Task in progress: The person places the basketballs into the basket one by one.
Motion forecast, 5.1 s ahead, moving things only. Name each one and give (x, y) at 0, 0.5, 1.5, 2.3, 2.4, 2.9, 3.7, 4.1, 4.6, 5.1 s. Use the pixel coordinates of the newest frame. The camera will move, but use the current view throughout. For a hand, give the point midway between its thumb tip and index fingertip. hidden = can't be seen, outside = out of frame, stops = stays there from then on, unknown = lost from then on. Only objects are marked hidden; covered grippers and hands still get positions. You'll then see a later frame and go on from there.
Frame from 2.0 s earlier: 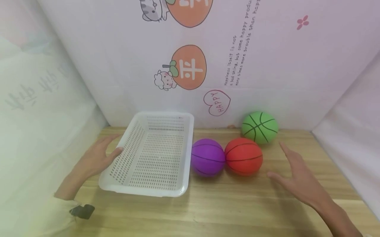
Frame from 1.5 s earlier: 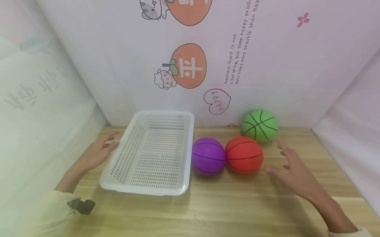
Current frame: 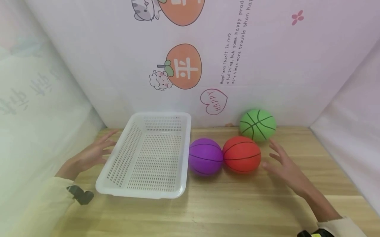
right hand: (270, 150) (267, 150) (263, 149) (260, 147) (260, 147) (258, 147) (255, 147) (253, 147) (253, 146) (257, 146)

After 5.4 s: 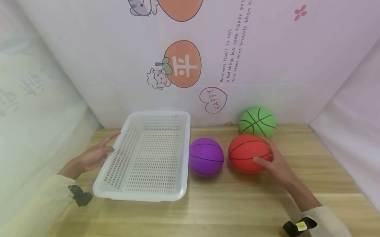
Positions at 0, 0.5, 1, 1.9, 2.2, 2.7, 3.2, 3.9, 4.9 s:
red basketball: (249, 154) (254, 152) (254, 148) (255, 143) (252, 142) (247, 140) (242, 139) (232, 136) (218, 138)
right hand: (261, 146) (266, 144) (266, 140) (267, 137) (264, 135) (260, 132) (255, 130) (244, 127) (230, 129)

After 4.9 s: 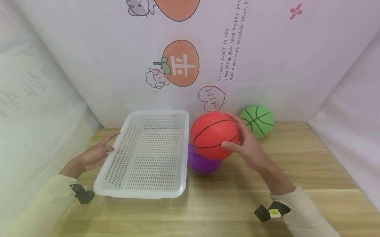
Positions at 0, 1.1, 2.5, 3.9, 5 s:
red basketball: (215, 136) (199, 141) (173, 147) (156, 160) (152, 165)
right hand: (227, 127) (210, 131) (183, 137) (160, 154) (154, 161)

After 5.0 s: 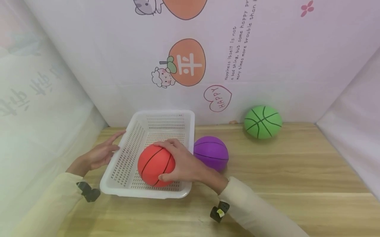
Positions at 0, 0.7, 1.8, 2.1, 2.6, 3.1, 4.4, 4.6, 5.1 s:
red basketball: (157, 165) (158, 167) (160, 172) (161, 172) (163, 172) (164, 171) stops
right hand: (160, 161) (158, 163) (158, 169) (159, 169) (163, 170) (162, 166) (172, 149) (176, 147) (183, 145)

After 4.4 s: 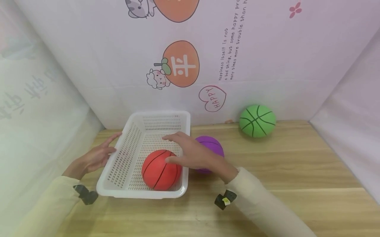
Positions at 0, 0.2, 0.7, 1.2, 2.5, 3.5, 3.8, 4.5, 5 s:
right hand: (167, 149) (171, 147) (178, 144) (186, 141) (209, 140) (221, 145) (224, 145) (219, 148) (214, 149)

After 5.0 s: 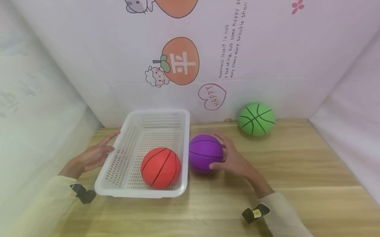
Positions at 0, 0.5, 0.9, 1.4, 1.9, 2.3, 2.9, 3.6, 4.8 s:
purple basketball: (206, 153) (205, 153) (205, 152) (204, 152) (204, 152) (207, 150) (210, 143) (206, 134) (187, 126)
right hand: (214, 148) (210, 148) (207, 149) (205, 149) (206, 148) (210, 145) (214, 139) (209, 130) (191, 122)

